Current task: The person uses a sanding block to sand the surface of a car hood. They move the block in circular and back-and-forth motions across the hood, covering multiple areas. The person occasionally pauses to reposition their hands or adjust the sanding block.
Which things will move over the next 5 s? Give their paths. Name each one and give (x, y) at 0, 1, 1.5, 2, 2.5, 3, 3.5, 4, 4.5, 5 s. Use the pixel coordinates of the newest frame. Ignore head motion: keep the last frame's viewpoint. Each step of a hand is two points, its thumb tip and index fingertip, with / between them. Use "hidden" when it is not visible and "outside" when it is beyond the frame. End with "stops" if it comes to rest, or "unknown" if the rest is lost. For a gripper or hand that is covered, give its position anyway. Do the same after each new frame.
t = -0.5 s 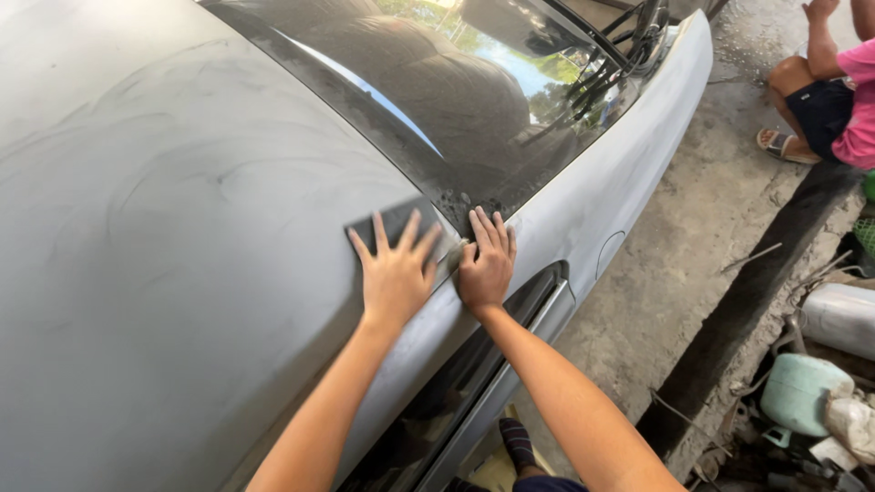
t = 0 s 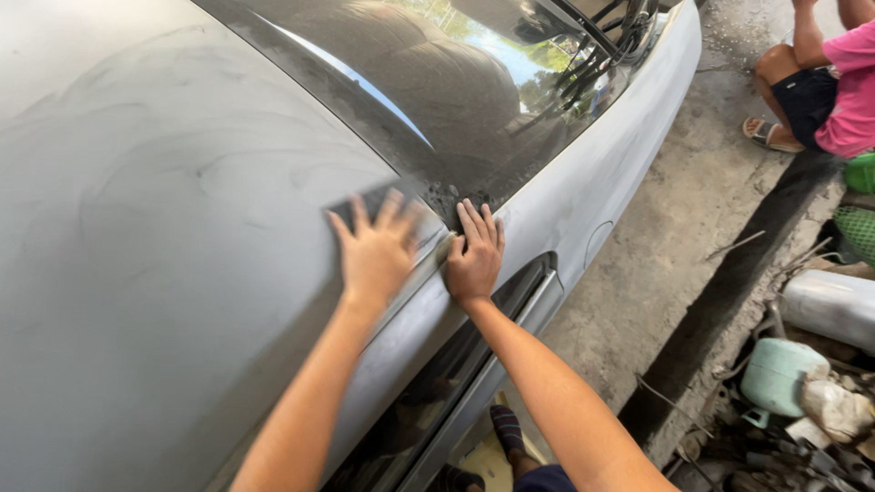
dark gray sanding pad: (376, 219) (288, 181) (260, 179) (242, 171) (255, 173) (246, 173) (290, 159) (210, 157) (230, 162) (219, 153)
left hand: (405, 236)/(404, 204) (349, 191)/(340, 161) (323, 193)/(312, 158) (310, 181)/(303, 149) (313, 182)/(300, 147) (314, 186)/(302, 152) (338, 170)/(326, 137) (264, 163)/(257, 133) (291, 168)/(282, 137) (276, 159)/(264, 126)

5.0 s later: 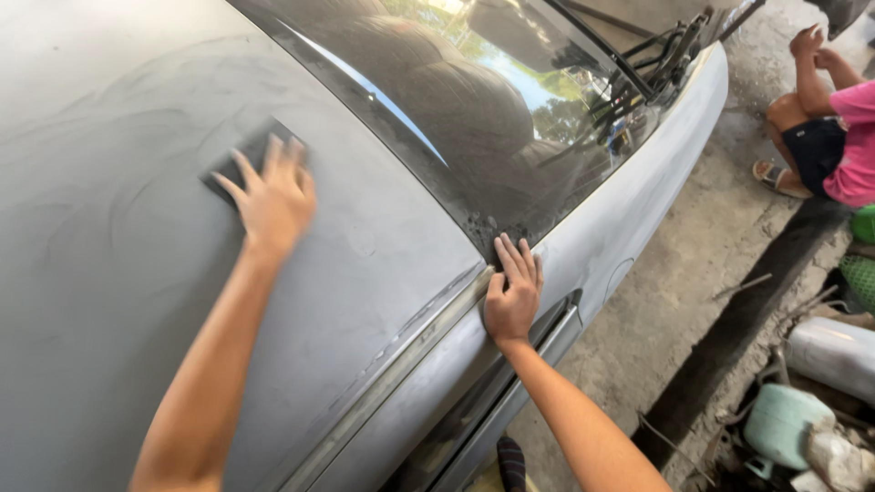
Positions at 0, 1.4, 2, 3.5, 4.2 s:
dark gray sanding pad: (256, 165) (176, 352) (161, 446) (205, 427) (197, 433)
left hand: (311, 175)/(303, 141) (247, 325)/(227, 304) (225, 431)/(210, 388) (262, 432)/(229, 385) (212, 461)/(220, 444)
right hand: (501, 273)/(498, 240) (462, 254)/(475, 224) (394, 307)/(394, 276) (411, 286)/(401, 258) (345, 332)/(321, 303)

